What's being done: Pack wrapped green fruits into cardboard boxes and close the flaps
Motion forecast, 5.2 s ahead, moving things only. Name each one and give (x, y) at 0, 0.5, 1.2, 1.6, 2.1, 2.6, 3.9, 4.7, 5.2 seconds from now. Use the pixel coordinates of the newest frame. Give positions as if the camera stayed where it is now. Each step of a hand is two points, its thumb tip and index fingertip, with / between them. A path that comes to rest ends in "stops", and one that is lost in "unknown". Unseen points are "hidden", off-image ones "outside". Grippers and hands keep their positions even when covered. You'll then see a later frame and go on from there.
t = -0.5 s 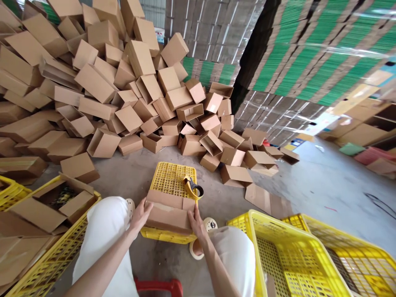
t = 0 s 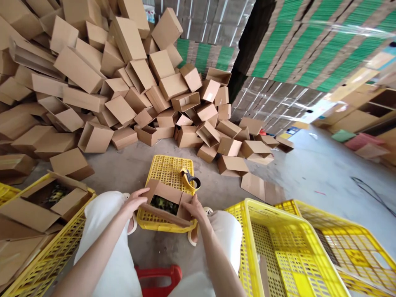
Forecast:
right hand: (182, 201)/(191, 190) (199, 202)/(203, 185) (195, 189)/(196, 195) (194, 188)/(195, 194) (192, 202)/(190, 199) (193, 212)/(192, 202) (191, 201)/(193, 196) (187, 198)/(197, 194) (186, 199)/(189, 195)

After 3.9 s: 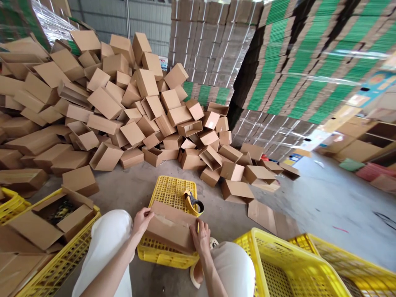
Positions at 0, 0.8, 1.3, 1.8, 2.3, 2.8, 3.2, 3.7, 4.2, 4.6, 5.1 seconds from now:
cardboard box of wrapped green fruit: (172, 227) (172, 226) (171, 225) (171, 227) (171, 225) (171, 224) (172, 225) (170, 226) (168, 234) (167, 230) (165, 231)
left hand: (153, 212)/(153, 209) (153, 208)/(150, 205) (155, 208)/(154, 209) (151, 211)/(150, 207) (155, 210)/(152, 209) (154, 210)/(150, 205) (156, 212)/(156, 203) (181, 244)/(176, 218) (173, 247)/(171, 226) (173, 272)/(172, 232) (149, 270)/(166, 238)
right hand: (192, 226)/(194, 221) (188, 222)/(198, 218) (187, 222)/(191, 219) (190, 223)/(195, 217) (191, 223)/(196, 218) (189, 222)/(198, 219) (189, 222)/(198, 217) (185, 221)/(189, 213) (182, 230)/(187, 239) (179, 232)/(178, 216) (181, 217)/(189, 203)

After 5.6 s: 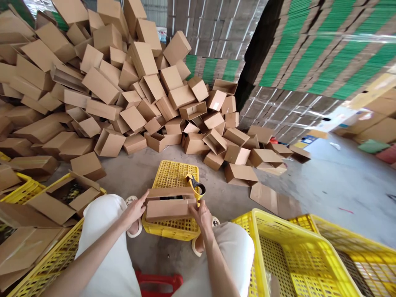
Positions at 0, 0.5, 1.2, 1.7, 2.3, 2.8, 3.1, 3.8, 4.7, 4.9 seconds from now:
left hand: (143, 206)/(148, 190) (152, 196)/(152, 191) (150, 198)/(153, 190) (157, 215)/(148, 192) (150, 201)/(144, 185) (139, 198)/(143, 191) unknown
right hand: (191, 205)/(195, 204) (196, 205)/(193, 216) (192, 202)/(191, 198) (183, 218)/(190, 197) (197, 212)/(202, 194) (202, 215)/(198, 196) (201, 217)/(193, 207) (192, 215)/(196, 203) (185, 210)/(188, 200) (191, 206)/(195, 195)

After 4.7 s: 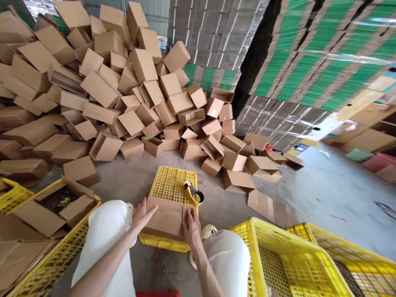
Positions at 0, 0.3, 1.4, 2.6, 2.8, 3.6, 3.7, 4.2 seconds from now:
right hand: (184, 220)/(186, 209) (190, 216)/(194, 203) (193, 215)/(194, 216) (186, 221)/(191, 203) (183, 217)/(182, 210) (190, 215)/(194, 200) (192, 213)/(192, 207) (189, 221)/(189, 214)

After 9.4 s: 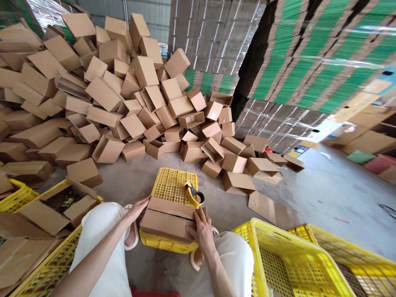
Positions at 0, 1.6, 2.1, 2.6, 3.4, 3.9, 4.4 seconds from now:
right hand: (192, 225)/(192, 210) (202, 214)/(203, 206) (193, 232)/(199, 214) (189, 249)/(195, 218) (184, 233)/(189, 202) (195, 211)/(198, 204) (197, 231)/(186, 217)

